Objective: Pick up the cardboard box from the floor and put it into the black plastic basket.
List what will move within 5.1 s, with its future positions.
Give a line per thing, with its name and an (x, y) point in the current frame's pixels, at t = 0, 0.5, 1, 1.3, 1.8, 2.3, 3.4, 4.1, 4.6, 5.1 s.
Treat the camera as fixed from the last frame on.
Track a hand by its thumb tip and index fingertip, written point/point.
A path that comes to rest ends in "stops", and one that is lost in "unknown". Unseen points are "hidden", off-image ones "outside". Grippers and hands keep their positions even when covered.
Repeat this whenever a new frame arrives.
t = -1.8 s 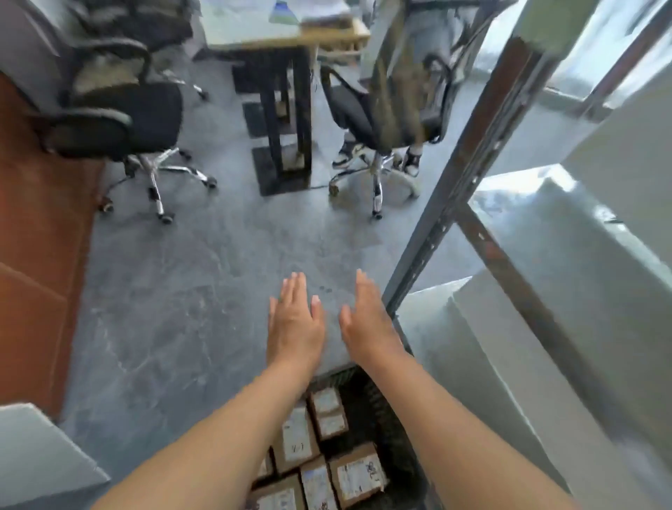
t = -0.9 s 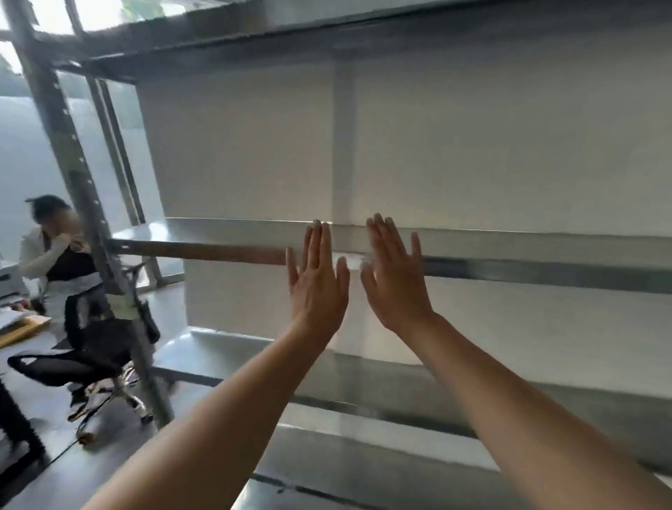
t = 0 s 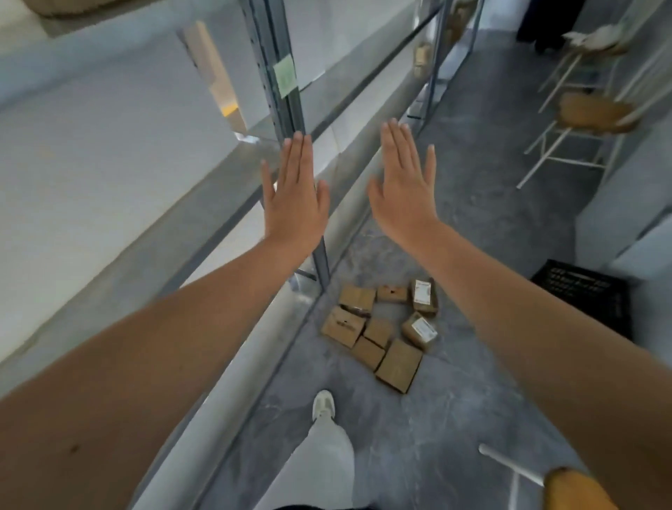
small flat cardboard box with scribbled white label: (368, 353) (368, 353) (368, 353) (368, 353) (371, 353) (367, 300) (305, 189) outside hidden hidden
left hand: (317, 177)/(302, 137) (324, 180)/(319, 159) (361, 265)/(358, 257) (362, 334)/(359, 335) (361, 346)/(356, 344) (353, 293)/(356, 297) (283, 226)/(263, 199) outside unknown
right hand: (379, 174)/(391, 122) (387, 203)/(399, 174) (419, 284)/(432, 269) (400, 344)/(407, 336) (377, 364)/(376, 361) (380, 302)/(382, 305) (333, 170)/(323, 171) outside outside outside

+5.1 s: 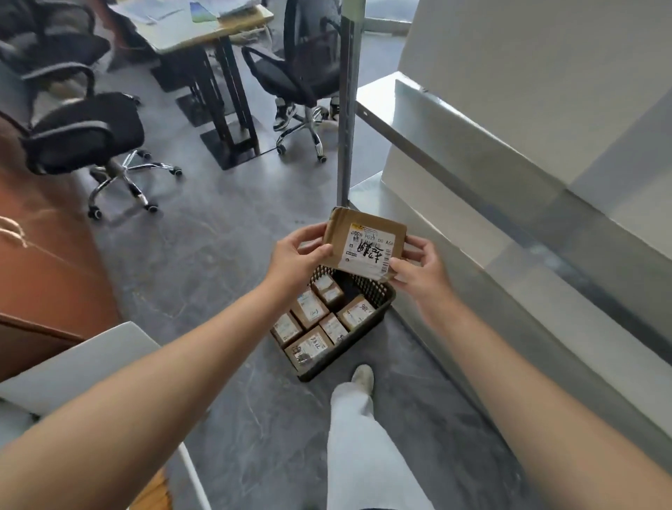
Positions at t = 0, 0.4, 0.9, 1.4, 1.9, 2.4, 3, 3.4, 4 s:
small flat cardboard box with scribbled white label: (364, 244) (366, 201) (343, 261) (348, 274) (345, 277) hidden hidden hidden hidden
left hand: (331, 248)/(331, 227) (344, 198)/(343, 183) (325, 257)/(333, 242) (333, 272)/(337, 263) (335, 281)/(339, 274) (327, 238)/(324, 232) outside outside outside
right hand: (391, 261)/(402, 242) (389, 210)/(395, 196) (356, 276)/(359, 267) (349, 286)/(360, 280) (345, 286)/(358, 285) (334, 243)/(337, 239) outside outside outside

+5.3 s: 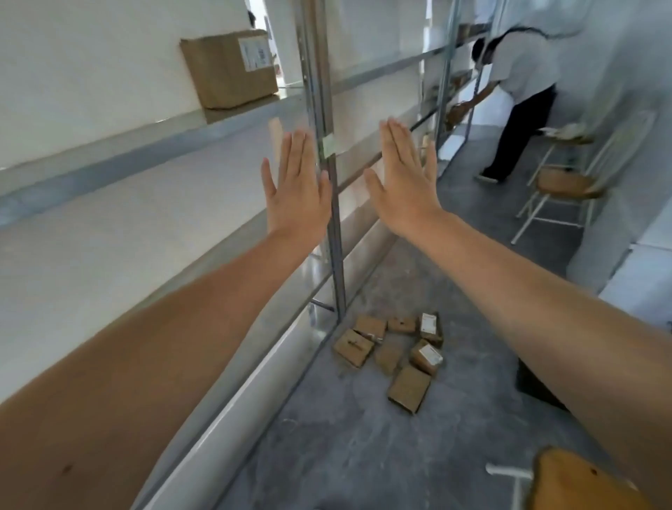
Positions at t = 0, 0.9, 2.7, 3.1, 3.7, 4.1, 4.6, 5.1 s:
cardboard box with black Chinese print: (354, 347) (354, 347) (354, 347) (355, 345) (391, 261) (384, 188) (327, 186) (279, 197)
left hand: (319, 170)/(304, 132) (349, 186)/(346, 164) (343, 328)/(339, 330) (343, 331)/(341, 338) (372, 253)/(374, 262) (358, 178)/(365, 184) (292, 191)/(302, 192) (246, 212)/(244, 224)
right hand: (373, 166)/(388, 119) (385, 204)/(407, 181) unknown

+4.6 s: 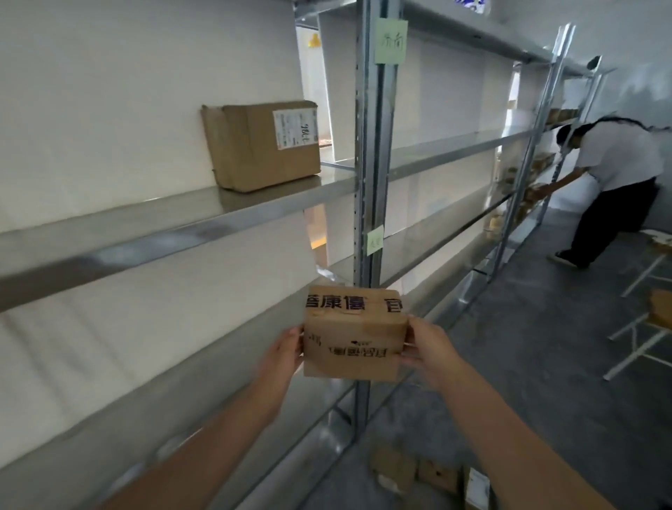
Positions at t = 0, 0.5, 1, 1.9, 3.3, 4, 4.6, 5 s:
cardboard box with black Chinese print: (354, 332) (262, 367) (197, 496) hidden hidden hidden hidden hidden
left hand: (298, 332)/(315, 331) (183, 407)/(183, 415) outside unknown
right hand: (405, 321)/(395, 325) (317, 323)/(306, 337) (275, 437)/(266, 455) unknown

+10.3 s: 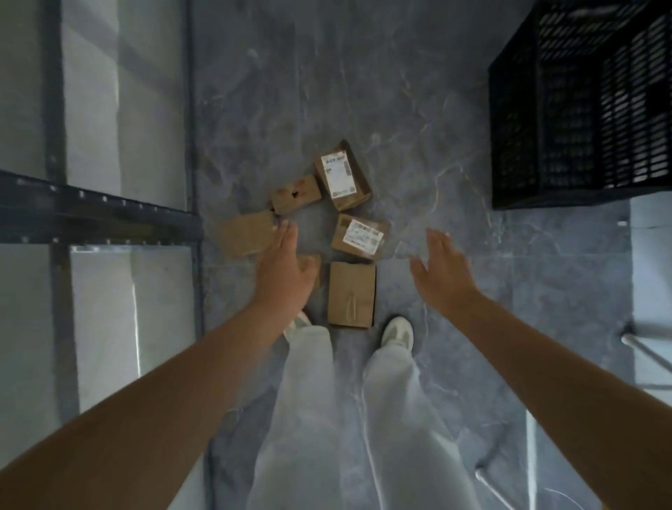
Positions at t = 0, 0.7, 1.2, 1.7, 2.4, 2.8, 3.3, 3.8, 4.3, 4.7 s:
taped cardboard box with white barcode label: (359, 237) (361, 236) (292, 152) hidden hidden hidden hidden hidden hidden outside
left hand: (308, 255)/(290, 219) (342, 242)/(347, 242) (247, 170)/(253, 143) unknown
right hand: (416, 256)/(431, 229) (376, 248)/(374, 240) (337, 184)/(319, 155) unknown

